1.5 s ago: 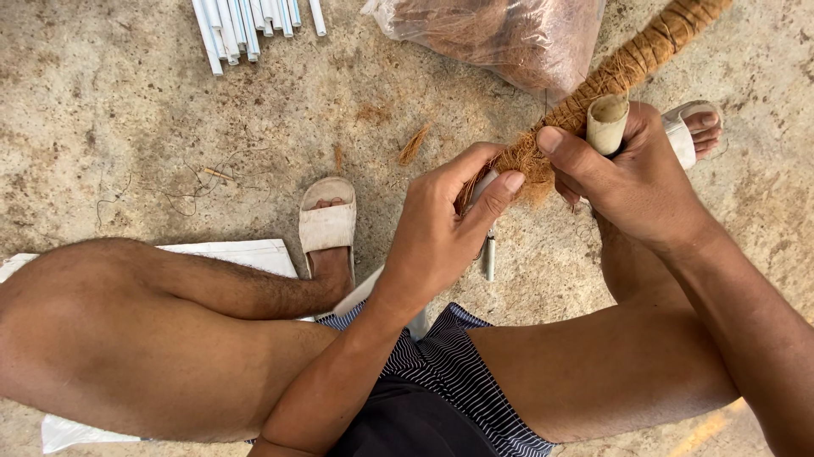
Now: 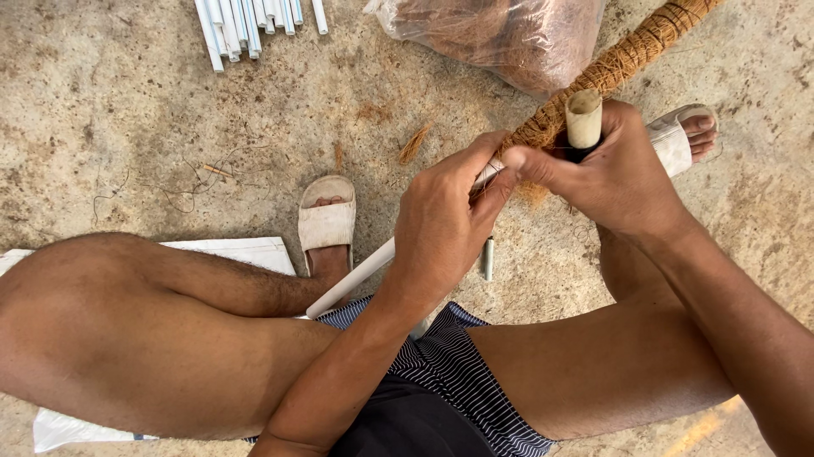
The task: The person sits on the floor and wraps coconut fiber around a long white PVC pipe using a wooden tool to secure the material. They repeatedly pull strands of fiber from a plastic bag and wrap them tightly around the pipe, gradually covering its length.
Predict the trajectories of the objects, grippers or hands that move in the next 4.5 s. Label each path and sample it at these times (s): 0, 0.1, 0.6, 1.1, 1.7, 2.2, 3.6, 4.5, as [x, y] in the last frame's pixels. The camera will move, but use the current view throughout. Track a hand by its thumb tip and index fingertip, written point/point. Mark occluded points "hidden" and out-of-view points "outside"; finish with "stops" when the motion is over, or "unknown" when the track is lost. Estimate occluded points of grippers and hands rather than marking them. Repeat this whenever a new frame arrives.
white PVC pipe wrapped in coconut fiber: [524, 140] [522, 138] [526, 135] [536, 130] [540, 128] [536, 130] stops
beige spool tube with black thread: [584, 124] [581, 123] [577, 127] [590, 112] [604, 109] [605, 106] [589, 115] [585, 116]
wisp of coconut fiber strands: hidden hidden hidden [490, 188] [440, 145] [511, 167] stops
left hand: [517, 176]/[502, 137] [515, 178]/[502, 132] [517, 173]/[504, 132] [534, 171]/[519, 120] [458, 140]/[457, 129] [524, 174]/[512, 144] [510, 132]/[513, 105] [516, 145]/[497, 153]
right hand: [515, 159]/[538, 169] [509, 163]/[538, 170] [511, 161]/[531, 168] [518, 145]/[533, 157] [531, 140]/[556, 163] [533, 127]/[545, 146] [518, 137]/[528, 153] [523, 133]/[541, 162]

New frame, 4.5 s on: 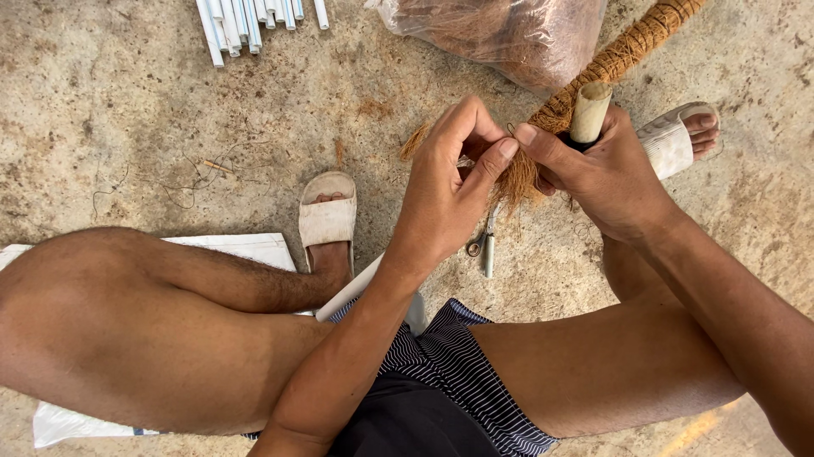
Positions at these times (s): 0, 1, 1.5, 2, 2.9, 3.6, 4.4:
white PVC pipe wrapped in coconut fiber: [534, 129] [538, 132] [537, 132] [535, 131] [541, 134] [547, 136] [646, 151]
beige spool tube with black thread: [588, 117] [599, 121] [601, 121] [599, 114] [606, 117] [603, 126] [750, 137]
wisp of coconut fiber strands: [513, 171] [502, 155] [514, 151] hidden hidden hidden hidden
left hand: [519, 145]/[499, 153] [529, 170]/[508, 138] [520, 169]/[511, 137] [518, 158]/[514, 128] [515, 149]/[525, 137] [525, 155]/[536, 140] [422, 143]/[410, 130]
right hand: [526, 134]/[543, 162] [526, 140]/[536, 159] [529, 141]/[540, 160] [529, 137]/[541, 155] [534, 144]/[558, 168] [534, 142]/[556, 162] [655, 135]/[678, 164]

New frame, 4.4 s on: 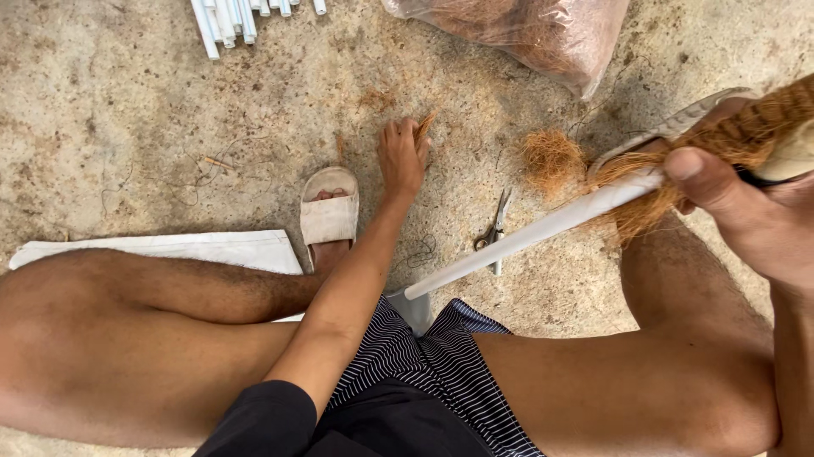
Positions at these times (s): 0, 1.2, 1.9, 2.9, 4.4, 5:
white PVC pipe wrapped in coconut fiber: [661, 169] [626, 207] [606, 196] [669, 201] [620, 147] [621, 133]
beige spool tube with black thread: [782, 159] [729, 204] [691, 193] [809, 177] [716, 136] [728, 122]
small tuft of straight coconut fiber: [421, 129] [557, 137] [576, 155] [624, 155] [548, 164] [511, 176]
left hand: [428, 142]/[415, 130] [553, 157]/[555, 141] [560, 188]/[552, 174] [450, 101]/[427, 102] [582, 165]/[576, 130] [507, 170]/[499, 172]
right hand: [671, 153]/[697, 182] [608, 224]/[626, 222] [579, 224]/[591, 203] [654, 211]/[664, 182] [604, 150]/[639, 179] [618, 125]/[633, 146]

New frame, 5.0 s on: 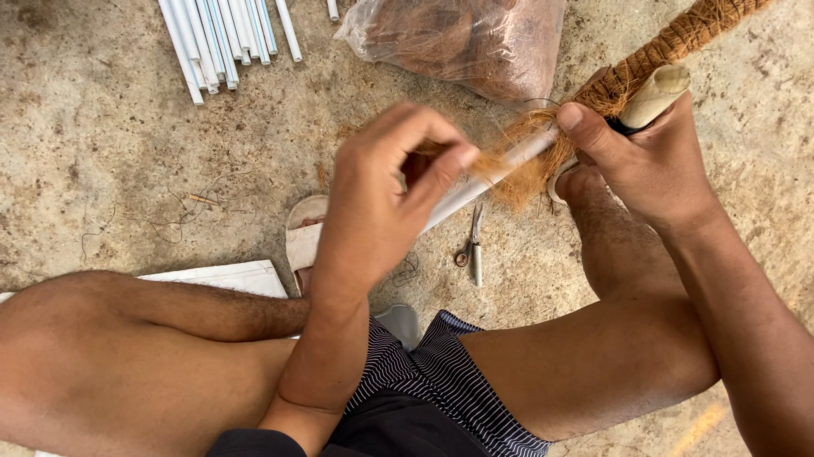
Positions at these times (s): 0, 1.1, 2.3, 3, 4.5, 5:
white PVC pipe wrapped in coconut fiber: [567, 119] [543, 118] [540, 114] [536, 111] [486, 120] [467, 118]
beige spool tube with black thread: [650, 100] [601, 108] [610, 96] [595, 96] [604, 131] [606, 156]
small tuft of straight coconut fiber: [477, 163] [483, 120] [518, 114] hidden hidden hidden
left hand: [472, 155]/[465, 158] [513, 126]/[502, 120] [532, 140]/[510, 111] [530, 136]/[524, 96] [489, 130]/[496, 151] [445, 137]/[481, 166]
right hand: [563, 113]/[579, 130] [535, 125]/[563, 155] [540, 104]/[555, 146] [532, 103]/[544, 143] [545, 122]/[565, 171] [538, 147]/[570, 197]

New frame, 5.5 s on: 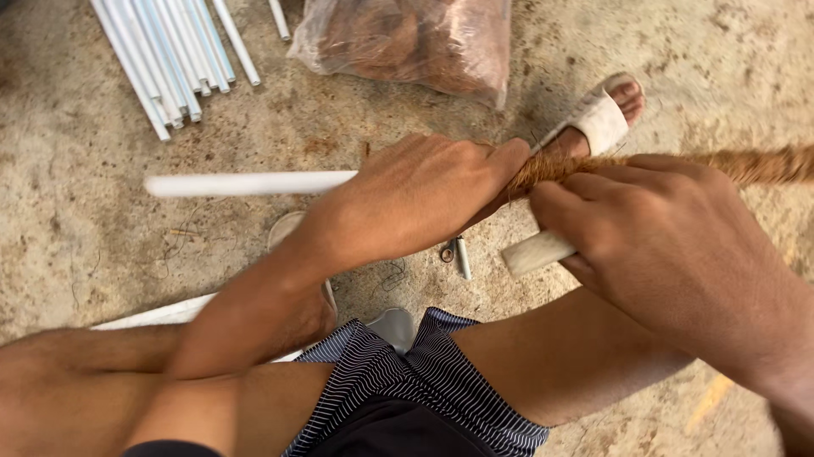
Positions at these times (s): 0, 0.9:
white PVC pipe wrapped in coconut fiber: [515, 178] [493, 385]
beige spool tube with black thread: [544, 250] [586, 397]
left hand: [488, 175]/[493, 166] [433, 414]/[452, 371]
right hand: [549, 218]/[552, 213] outside/[559, 429]

